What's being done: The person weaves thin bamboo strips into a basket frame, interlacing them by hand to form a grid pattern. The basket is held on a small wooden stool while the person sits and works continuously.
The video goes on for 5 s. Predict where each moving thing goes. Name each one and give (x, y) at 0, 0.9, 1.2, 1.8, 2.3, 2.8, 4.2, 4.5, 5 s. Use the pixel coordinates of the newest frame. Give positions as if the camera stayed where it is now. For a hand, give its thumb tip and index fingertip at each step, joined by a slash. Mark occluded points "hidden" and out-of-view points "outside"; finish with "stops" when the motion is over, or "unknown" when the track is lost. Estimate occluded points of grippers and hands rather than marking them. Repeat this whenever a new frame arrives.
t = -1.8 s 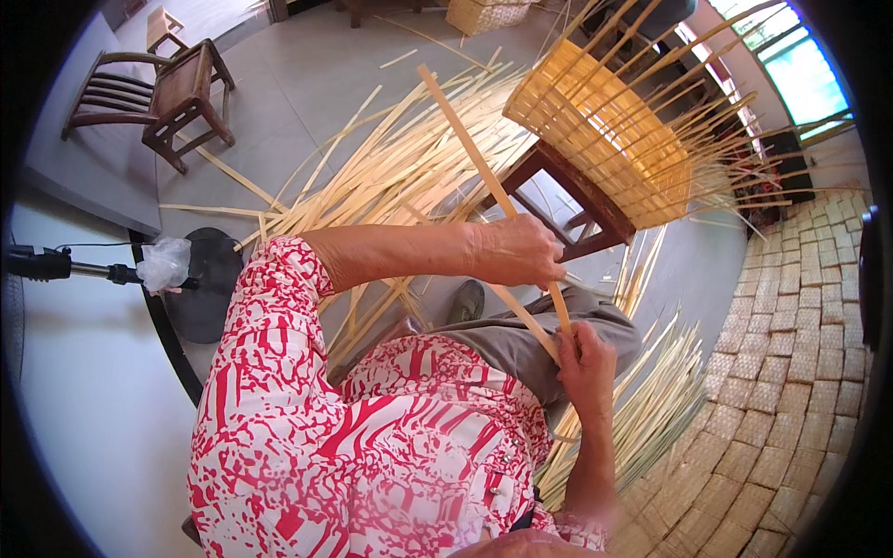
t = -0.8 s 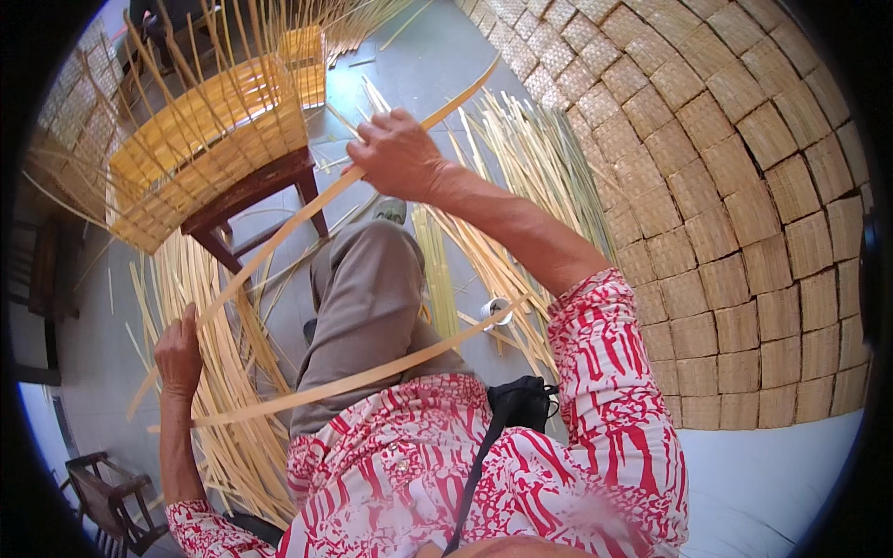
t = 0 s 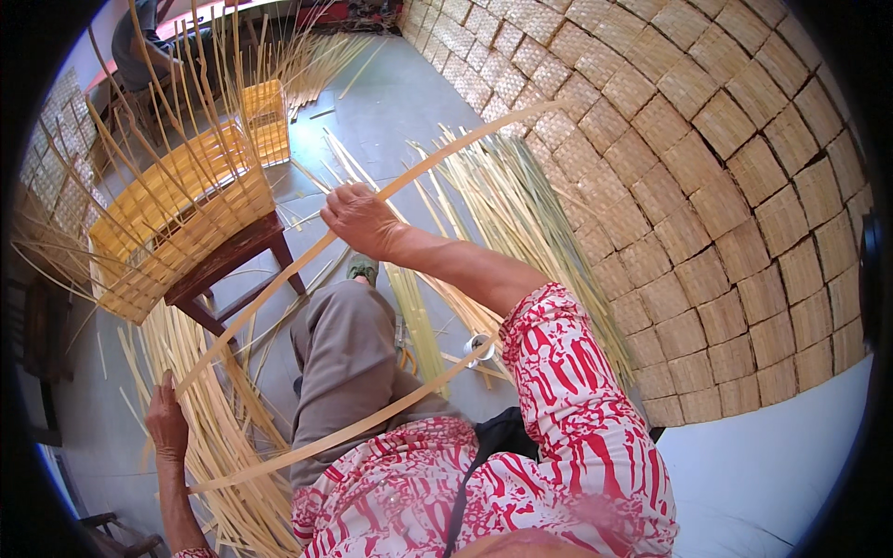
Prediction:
long flat bamboo strip: (307, 257) (262, 244) (324, 231) (385, 231) (385, 254) (399, 222) (262, 170) (268, 155) (267, 183)
partly woven bamboo basket: (181, 220) (181, 220) (181, 220) (181, 220) (178, 212) (181, 213) (162, 216) (156, 219) (167, 234)
left hand: (169, 396)/(167, 373) (242, 255)/(236, 240) (250, 247)/(246, 236) (175, 180)/(125, 170) (153, 169)/(149, 179) (202, 135)/(205, 136) (213, 217)/(220, 196) (223, 228)/(226, 204) (100, 181)/(93, 165)
right hand: (339, 223)/(336, 215) (288, 254)/(295, 244) (374, 222)/(382, 232) (422, 231)/(420, 237) (419, 249)/(418, 255) (437, 224)/(432, 229) (301, 161)/(287, 158) (288, 158)/(284, 156) (278, 182)/(275, 180)

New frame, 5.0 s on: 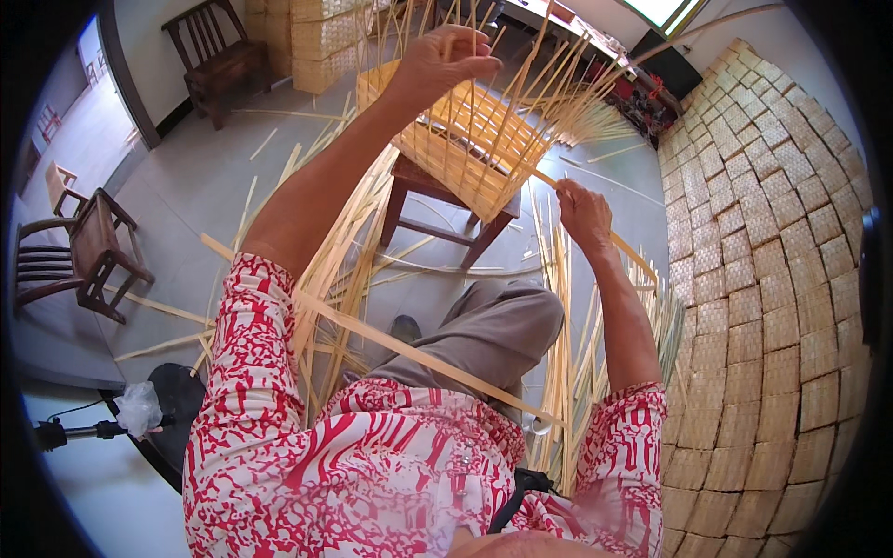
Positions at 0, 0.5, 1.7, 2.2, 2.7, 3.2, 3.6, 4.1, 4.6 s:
long flat bamboo strip: (554, 184) (548, 190) (549, 194) (591, 243) (603, 231) (602, 218) (596, 216) (561, 188) (552, 242)
partly woven bamboo basket: (453, 137) (452, 135) (478, 148) (484, 153) (489, 173) (512, 170) (503, 143) (491, 136) (496, 137)
left hand: (491, 61)/(482, 43) (422, 118)/(428, 109) (455, 174)/(457, 167) (518, 190)/(524, 182) (499, 209)/(507, 202) (503, 222)/(510, 210) (499, 197)/(501, 180) (484, 173)/(482, 171) (493, 180)/(489, 175)
right hand: (562, 191)/(559, 187) (562, 202)/(559, 199) (547, 194)/(548, 196) (531, 198)/(532, 196) (520, 212)/(537, 216) (514, 215)/(530, 215) (507, 190)/(519, 192) (518, 196)/(510, 189) (534, 171)/(525, 155)

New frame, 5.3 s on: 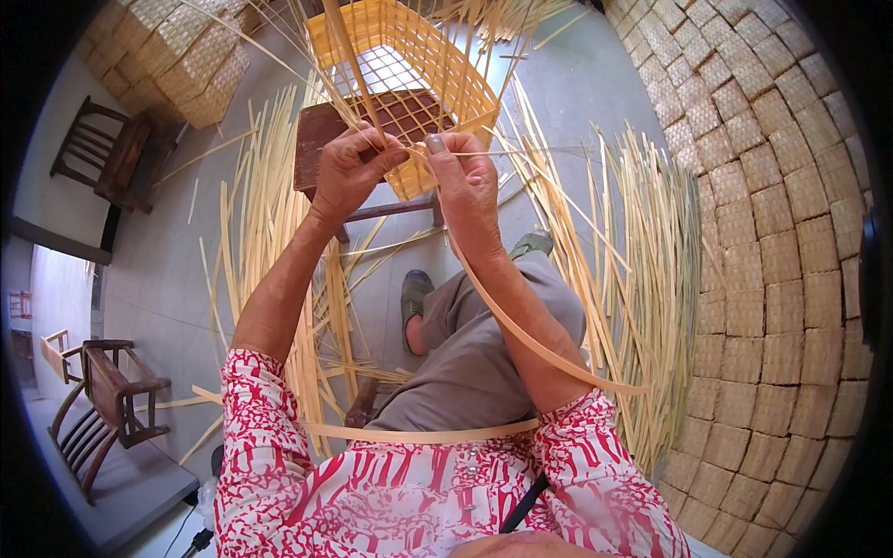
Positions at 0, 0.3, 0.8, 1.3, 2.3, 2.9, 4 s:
long flat bamboo strip: (495, 307) (517, 286) (523, 227) (539, 104) (503, 75) (461, 119) (473, 131)
partly woven bamboo basket: (405, 86) (406, 90) (401, 89) (401, 92) (401, 91) (387, 131) (393, 135)
left hand: (402, 153)/(397, 149) (401, 156)/(395, 152) (400, 154)/(393, 151) (397, 142)/(390, 143) (386, 138)/(383, 138) (329, 153)/(328, 150) (388, 131)/(386, 123)
right hand: (431, 139)/(433, 148) (468, 140)/(458, 149) (471, 117)/(465, 95) (496, 101)/(486, 98) (490, 107)/(480, 99) (478, 119)/(477, 116) (461, 140)/(459, 138)

